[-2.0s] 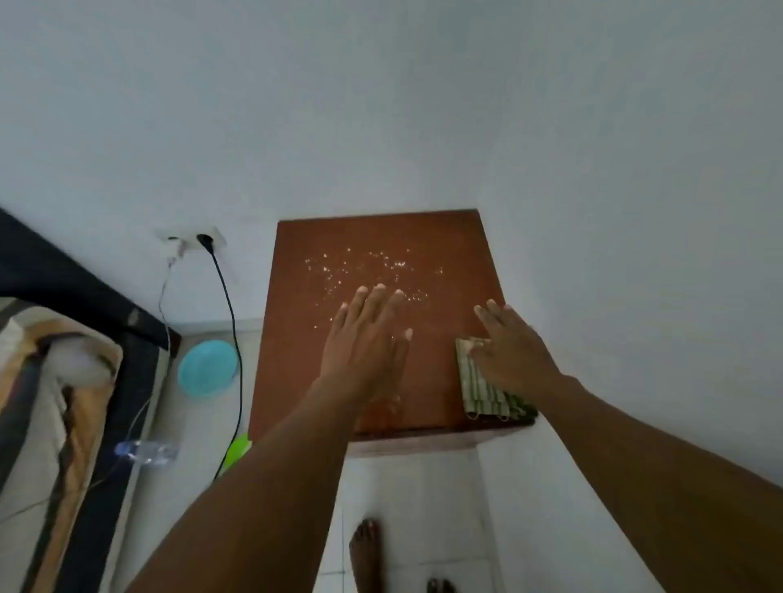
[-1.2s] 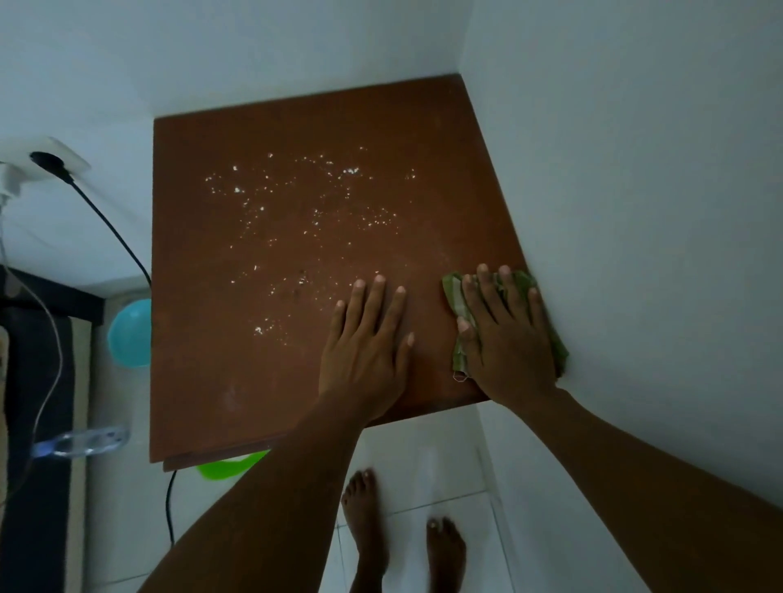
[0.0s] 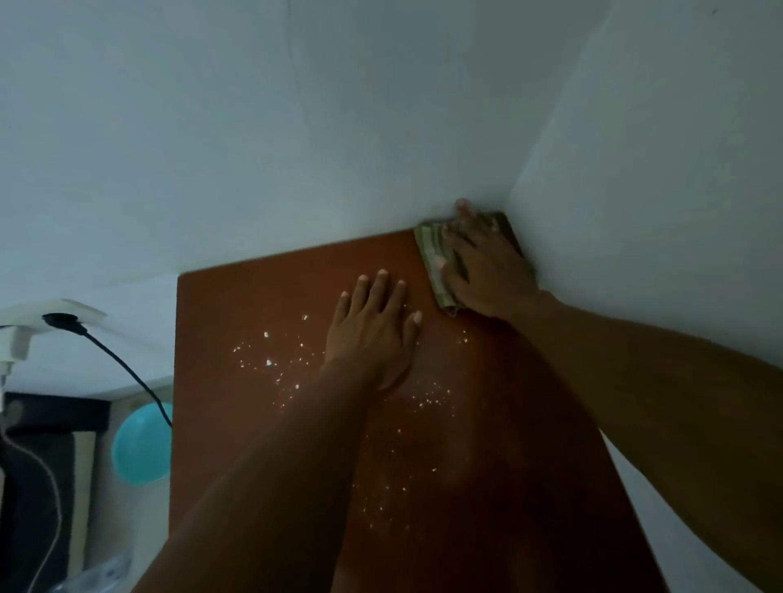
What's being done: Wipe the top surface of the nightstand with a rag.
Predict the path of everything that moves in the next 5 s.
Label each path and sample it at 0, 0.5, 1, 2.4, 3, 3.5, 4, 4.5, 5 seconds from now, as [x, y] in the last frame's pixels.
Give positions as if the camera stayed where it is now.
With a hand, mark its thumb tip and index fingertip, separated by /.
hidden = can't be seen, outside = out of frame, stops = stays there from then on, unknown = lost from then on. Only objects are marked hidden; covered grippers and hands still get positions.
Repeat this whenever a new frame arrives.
green checked rag: [465, 259] [461, 284] [486, 418] [437, 372] [384, 287] [416, 429] outside outside [464, 321]
left hand: [414, 310]/[400, 274] [404, 310]/[399, 277] [413, 373]/[404, 327] [353, 442]/[334, 383] [321, 367]/[313, 320] [326, 462]/[311, 400] outside outside/[371, 592] [415, 401]/[400, 352]
right hand: [446, 262]/[450, 226] [442, 291]/[440, 252] [464, 419]/[466, 367] [449, 359]/[444, 330] [368, 290]/[369, 250] [393, 428]/[391, 373] outside outside [463, 316]/[463, 294]

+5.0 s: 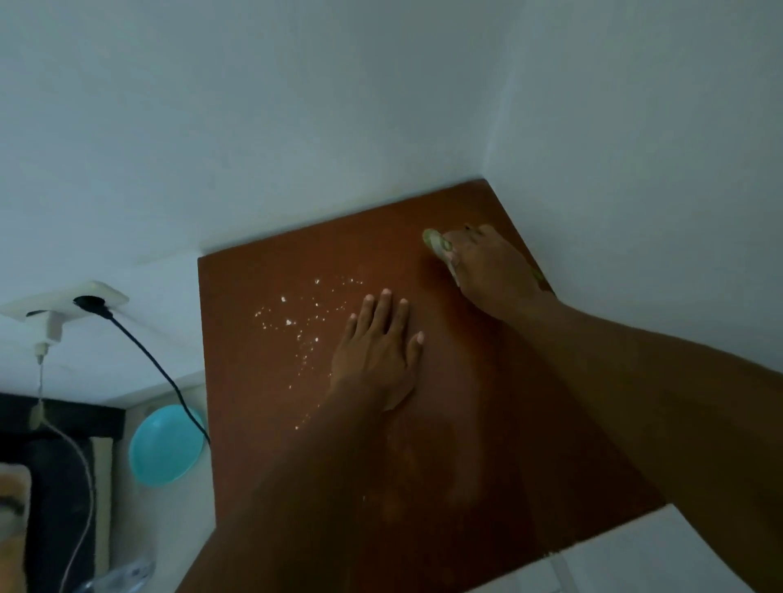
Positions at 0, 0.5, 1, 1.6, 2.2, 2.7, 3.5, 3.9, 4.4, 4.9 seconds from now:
green checked rag: [455, 254] [445, 232] [493, 375] [530, 534] [361, 278] [339, 246] [417, 511] [444, 588] [329, 345] [287, 273]
left hand: [419, 330]/[402, 294] [401, 296]/[396, 264] [408, 403]/[387, 357] [406, 588]/[371, 519] [303, 380]/[285, 338] [300, 354]/[280, 311] [323, 558]/[293, 481] outside/[315, 540] [290, 454]/[263, 408] [262, 375]/[238, 335]
right hand: [455, 255]/[453, 239] [424, 240]/[419, 208] [464, 385]/[458, 338] [531, 554]/[506, 503] [355, 285]/[349, 255] [315, 258]/[319, 224] [394, 534]/[388, 468] outside/[434, 569] [346, 355]/[331, 318] [261, 272]/[256, 245]

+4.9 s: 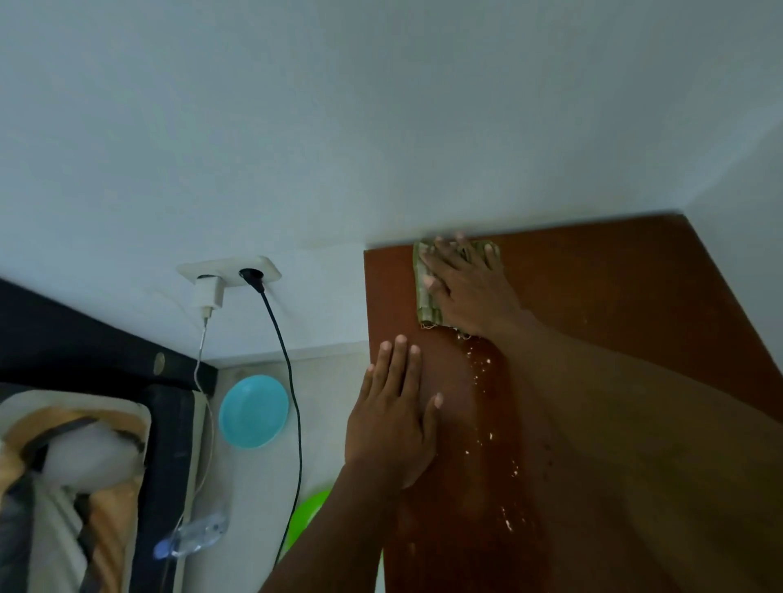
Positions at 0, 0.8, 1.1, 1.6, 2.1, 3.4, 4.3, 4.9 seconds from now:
green checked rag: [456, 282] [527, 512] outside [546, 579] [418, 301] outside [400, 303] [413, 381]
left hand: [437, 390]/[411, 341] [463, 577]/[427, 495] outside outside/[425, 546] [388, 417]/[373, 369] outside [376, 417]/[375, 377] [382, 472]/[377, 427]
right hand: [433, 278]/[426, 248] [491, 520]/[483, 458] outside/[530, 587] [557, 564]/[540, 516] [408, 295]/[397, 267] outside [396, 303]/[388, 274] [386, 393]/[384, 348]

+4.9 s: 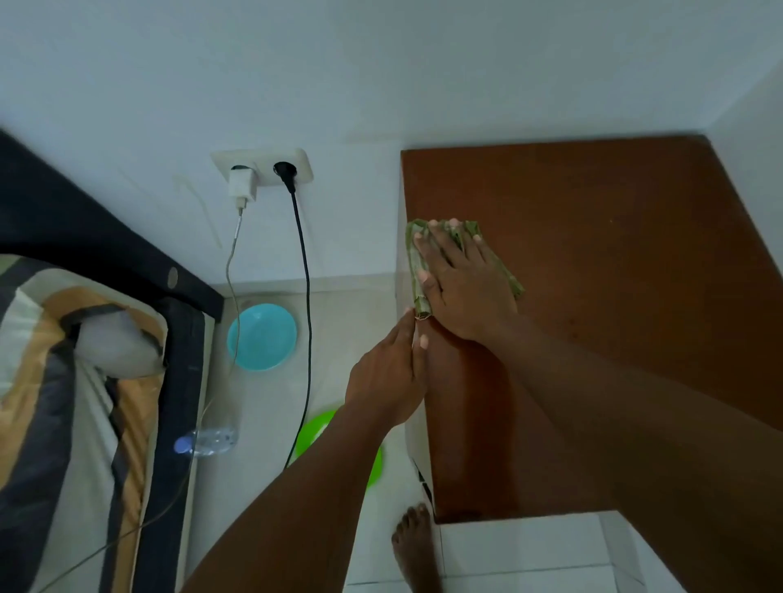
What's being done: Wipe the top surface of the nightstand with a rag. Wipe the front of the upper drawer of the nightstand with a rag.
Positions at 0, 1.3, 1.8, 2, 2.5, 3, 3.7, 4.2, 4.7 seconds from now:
green checked rag: [453, 263] [570, 517] [560, 492] [573, 542] [604, 547] [575, 516] [560, 524] [546, 567] [509, 578]
brown wooden drawer with keyhole: [629, 472] [629, 472] [629, 472] [629, 472] [629, 472] [621, 471] [622, 480] [635, 519] [639, 534]
left hand: [425, 334]/[415, 305] outside/[458, 531] outside/[471, 526] outside/[477, 523] outside/[481, 521] [505, 578]/[471, 507] [507, 566]/[480, 511] [498, 591]/[484, 541] [463, 579]/[450, 567]
right hand: [427, 272]/[425, 233] [578, 539]/[581, 502] [569, 518]/[549, 477] [585, 565]/[564, 530] [606, 565]/[614, 527] [571, 531]/[575, 512] [556, 540]/[560, 506] [551, 587]/[550, 540] outside/[484, 536]

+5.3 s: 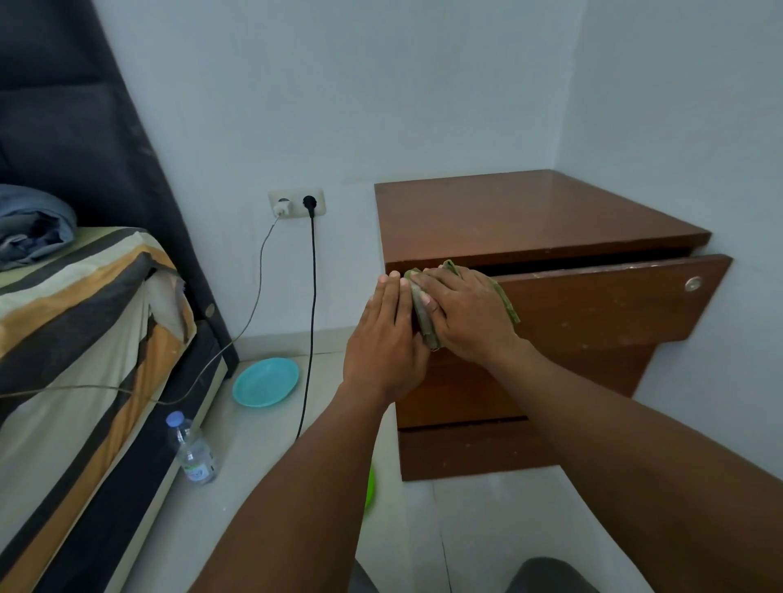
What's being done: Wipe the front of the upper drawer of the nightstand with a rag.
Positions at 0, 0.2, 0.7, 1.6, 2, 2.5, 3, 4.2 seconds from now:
green checked rag: [450, 302] [462, 300] [533, 295] [686, 273] [667, 284] [560, 310] [532, 306] [615, 290]
brown wooden drawer with keyhole: [565, 313] [565, 313] [565, 313] [565, 313] [565, 313] [567, 309] [548, 312] [534, 302]
left hand: [425, 327]/[403, 279] [434, 320]/[413, 276] [504, 304]/[485, 261] [619, 294]/[596, 253] [574, 297]/[566, 255] [523, 307]/[538, 262] [500, 326]/[540, 267] [516, 327]/[553, 271]
right hand: [428, 294]/[420, 276] [444, 293]/[435, 272] [519, 283]/[511, 268] [691, 261]/[673, 253] [689, 282]/[679, 266] [582, 309]/[595, 289] [518, 303]/[559, 296] [610, 290]/[642, 289]

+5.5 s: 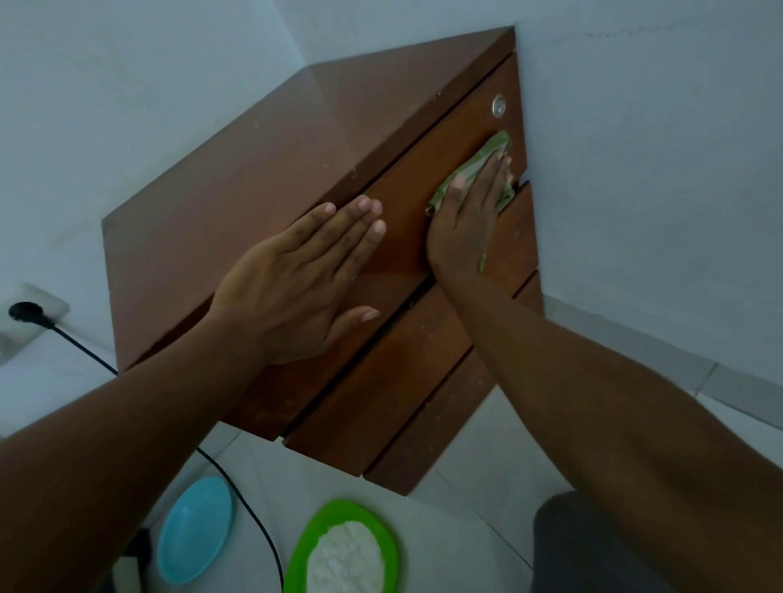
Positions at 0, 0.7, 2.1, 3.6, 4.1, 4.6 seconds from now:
green checked rag: [475, 180] [338, 338] [467, 189] [397, 175] [373, 169] [475, 91]
left hand: [381, 306]/[378, 208] [238, 363]/[251, 287] [330, 304]/[345, 228] [239, 370]/[244, 287] [257, 361]/[252, 267] [351, 284]/[353, 186]
right hand: [465, 180]/[499, 161] [335, 352]/[351, 307] [470, 188]/[500, 173] [403, 192]/[417, 149] [360, 185]/[387, 139] [469, 108]/[500, 79]

